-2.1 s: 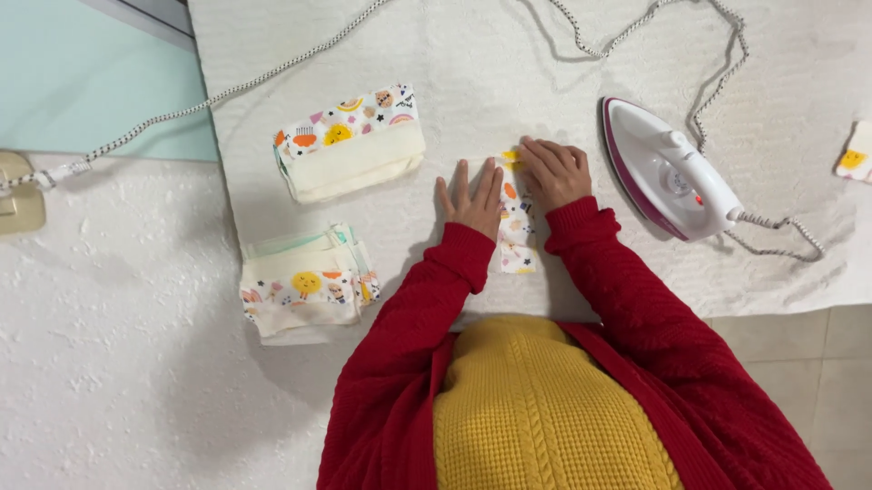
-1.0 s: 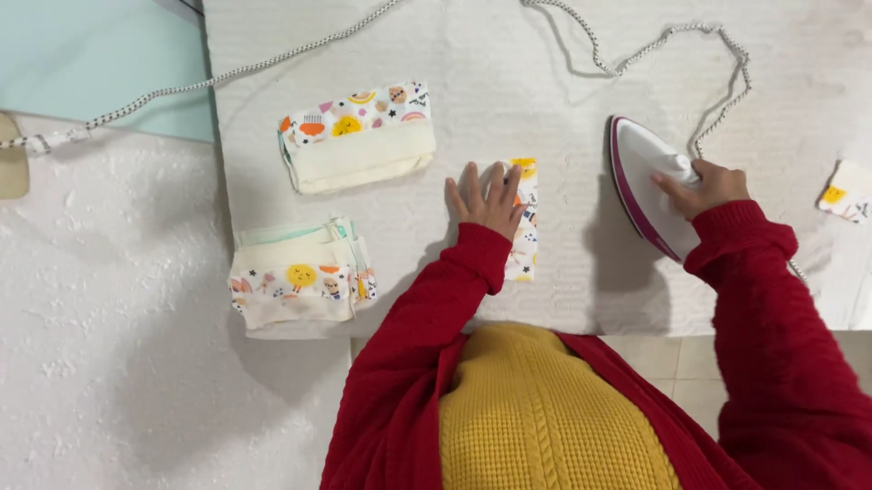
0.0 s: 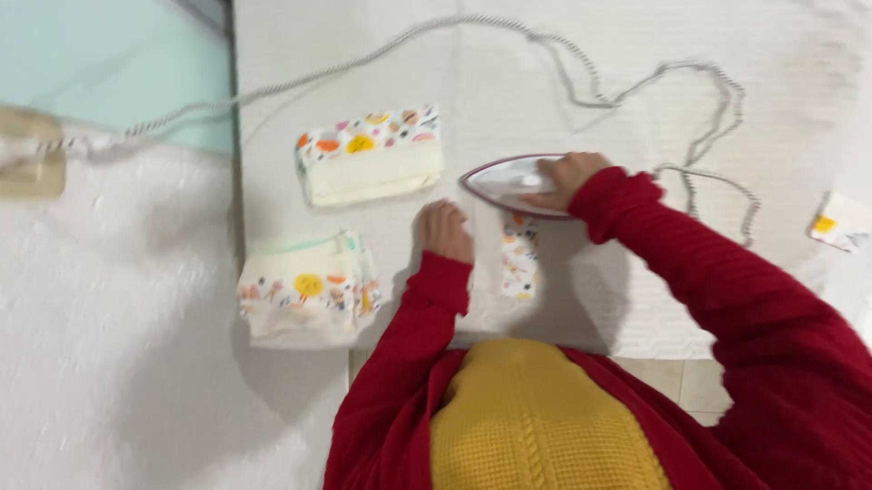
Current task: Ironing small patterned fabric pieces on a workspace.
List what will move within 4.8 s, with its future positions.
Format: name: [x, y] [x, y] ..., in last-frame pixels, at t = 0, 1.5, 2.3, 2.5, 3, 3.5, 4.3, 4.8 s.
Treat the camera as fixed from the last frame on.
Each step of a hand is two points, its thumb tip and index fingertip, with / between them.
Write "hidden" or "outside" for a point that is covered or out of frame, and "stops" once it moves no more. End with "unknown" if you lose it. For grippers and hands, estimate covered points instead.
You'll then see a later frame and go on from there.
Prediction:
white and magenta iron: [534, 186] [510, 184] [545, 178] [562, 180] [499, 182] [495, 183] [497, 172] [492, 173]
left hand: [458, 227]/[463, 217] [436, 243]/[442, 225] [435, 234]/[439, 213] [430, 236]/[435, 215] [431, 234]/[433, 210] [433, 235]/[436, 214] [444, 232]/[452, 218] [439, 234]/[448, 220]
right hand: [523, 200]/[547, 178] [492, 199]/[517, 182] [528, 179]/[564, 173] [548, 177]/[583, 170] [490, 185]/[517, 172] [482, 192]/[507, 177] stops

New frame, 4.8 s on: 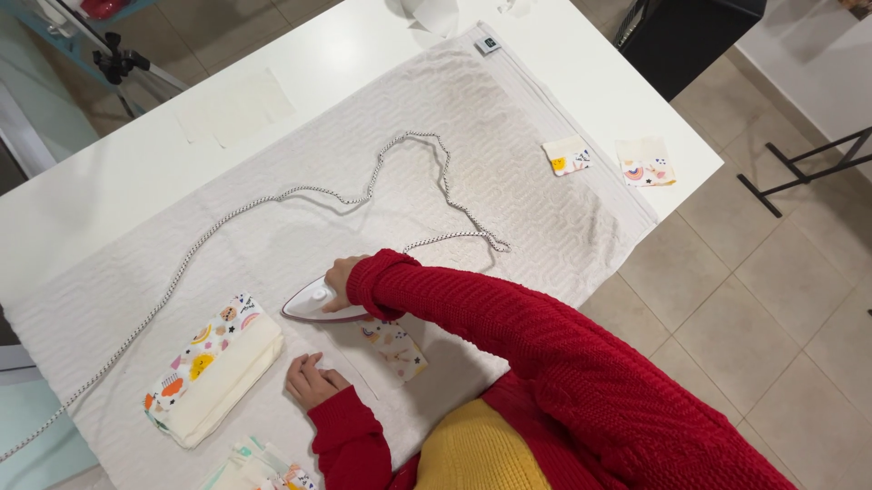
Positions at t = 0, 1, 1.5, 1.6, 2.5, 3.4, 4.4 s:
white and magenta iron: [328, 297] [347, 292] [352, 301] [365, 292] [456, 249] stops
left hand: [323, 374]/[321, 358] [312, 377]/[306, 362] [314, 380]/[303, 352] [313, 378]/[305, 351] [347, 306]/[340, 305] [377, 417]/[352, 404] [346, 322]/[329, 301]
right hand: [326, 316]/[346, 292] [335, 301]/[361, 278] [337, 309]/[364, 288] [352, 298]/[379, 279] [395, 327]/[396, 305] [373, 310]/[372, 298] [363, 304]/[357, 300]

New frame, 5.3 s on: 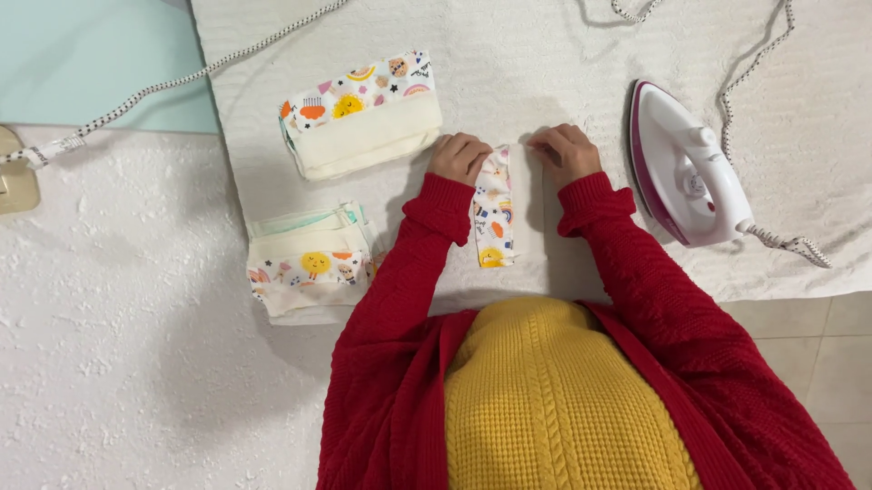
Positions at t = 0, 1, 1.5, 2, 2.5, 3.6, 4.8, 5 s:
white and magenta iron: [685, 163] [685, 163] [685, 163] [685, 163] [685, 163] [672, 166] [578, 140] [554, 149]
left hand: [484, 153]/[485, 150] [475, 165]/[487, 158] [485, 185]/[497, 163] [511, 197]/[497, 156] [515, 194]/[503, 156] [526, 196]/[520, 155] [523, 197]/[516, 158] [510, 196]/[501, 169]
right hand: [538, 148]/[536, 142] [513, 155]/[510, 150] [511, 157]/[506, 149] [528, 148]/[526, 146] [534, 151]/[534, 145] [663, 154]/[701, 153] [562, 149]/[604, 134] [544, 161]/[582, 145]

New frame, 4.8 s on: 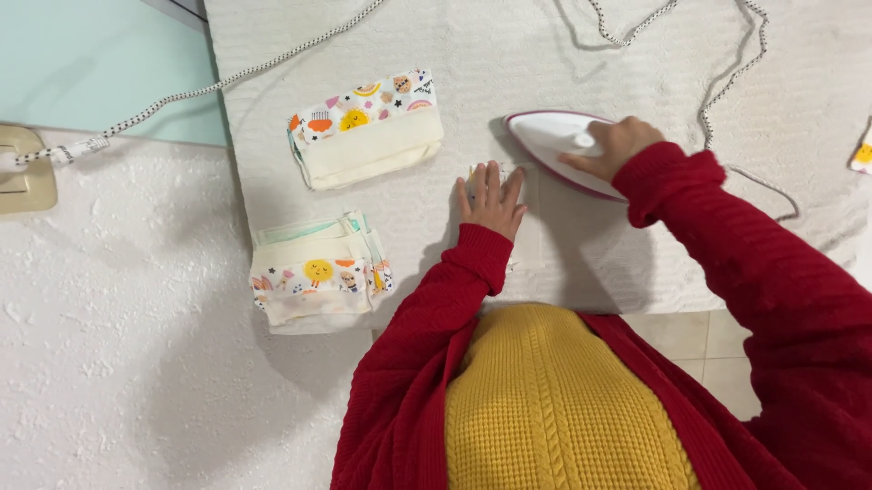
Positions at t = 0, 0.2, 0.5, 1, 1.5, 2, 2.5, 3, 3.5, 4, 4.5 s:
white and magenta iron: [575, 151] [553, 161] [538, 158] [521, 156] [511, 150] [504, 150] [495, 150] [500, 151] [522, 141] [542, 137] [588, 128]
left hand: [524, 207]/[517, 170] [512, 206]/[503, 180] [499, 210]/[490, 190] [456, 209]/[455, 194] [440, 203]/[442, 200] [441, 207]/[445, 205] [433, 202]/[436, 200] [433, 202]/[436, 198] [450, 195]/[453, 193] [449, 194]/[454, 194] [452, 184]/[445, 170]
right hand: [561, 159]/[600, 145] [544, 170]/[580, 155] [530, 172]/[564, 157] [507, 173]/[533, 149] [497, 166]/[519, 144] [493, 167]/[518, 148] [483, 163]/[507, 143] [481, 165]/[504, 140] [510, 154]/[532, 126] [527, 147]/[557, 128] [567, 138]/[596, 115]

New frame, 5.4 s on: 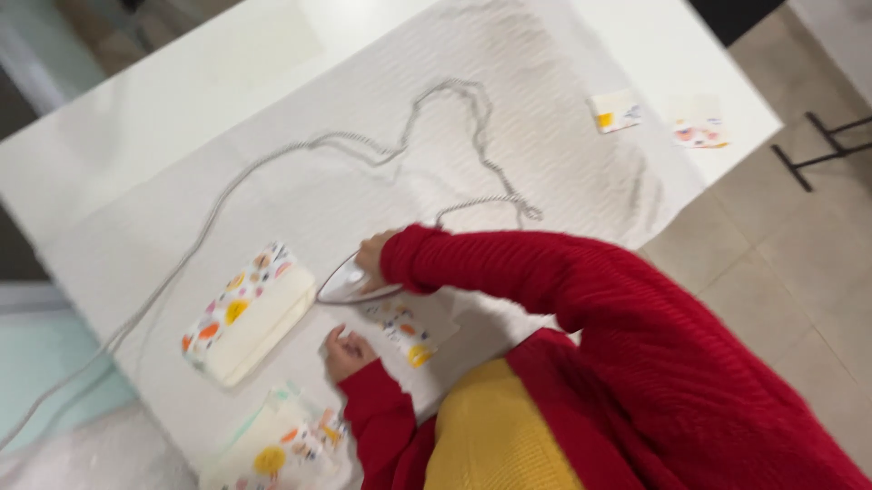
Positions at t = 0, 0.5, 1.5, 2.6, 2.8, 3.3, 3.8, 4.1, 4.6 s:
white and magenta iron: [365, 276] [350, 293] [419, 256] [419, 256] [419, 256] [453, 243] [466, 232] [479, 228] [444, 276]
patterned and cream fabric piece: [414, 323] [414, 323] [391, 325] [250, 465] [258, 485] stops
patterned and cream fabric piece: [249, 314] [249, 314] [249, 314] [249, 314] [249, 314] [231, 333] [221, 338] [331, 310] [385, 300]
left hand: [355, 333]/[342, 326] [339, 351]/[328, 344] [363, 291]/[354, 290] [241, 374]/[236, 370] [279, 324]/[272, 314] [288, 319]/[280, 317] [240, 315]/[240, 314] [385, 304]/[378, 303] [355, 346]/[343, 332]
right hand: [367, 296]/[382, 267] [356, 304]/[376, 275] [425, 278]/[426, 262] [328, 341]/[317, 332] [423, 242]/[415, 232] [459, 242]/[466, 214] [471, 228]/[476, 201] [477, 220]/[503, 215] [454, 286]/[476, 263]

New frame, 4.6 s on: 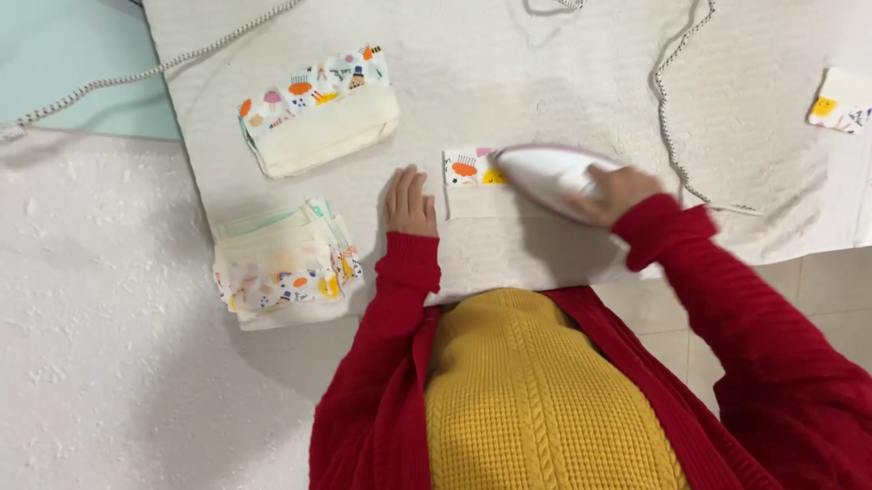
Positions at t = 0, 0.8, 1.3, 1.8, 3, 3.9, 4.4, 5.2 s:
white and magenta iron: [565, 182] [504, 189] [549, 172] [485, 182] [670, 147] stops
patterned and cream fabric piece: [501, 185] [501, 185] [501, 185] [501, 185] [524, 178] [543, 175] [510, 211] [513, 214]
left hand: [429, 197]/[426, 177] [419, 200]/[407, 174] [419, 201]/[406, 176] [417, 201]/[407, 175] [456, 176]/[449, 172] [511, 234]/[527, 221] [476, 186]/[478, 173] [493, 159]/[494, 144]
right hand: [566, 198]/[596, 185] [497, 202]/[529, 196] [545, 174]/[570, 173] [478, 194]/[509, 190] [610, 145]/[631, 123] [529, 172]/[515, 167] [515, 170]/[529, 136] [541, 155]/[539, 146]

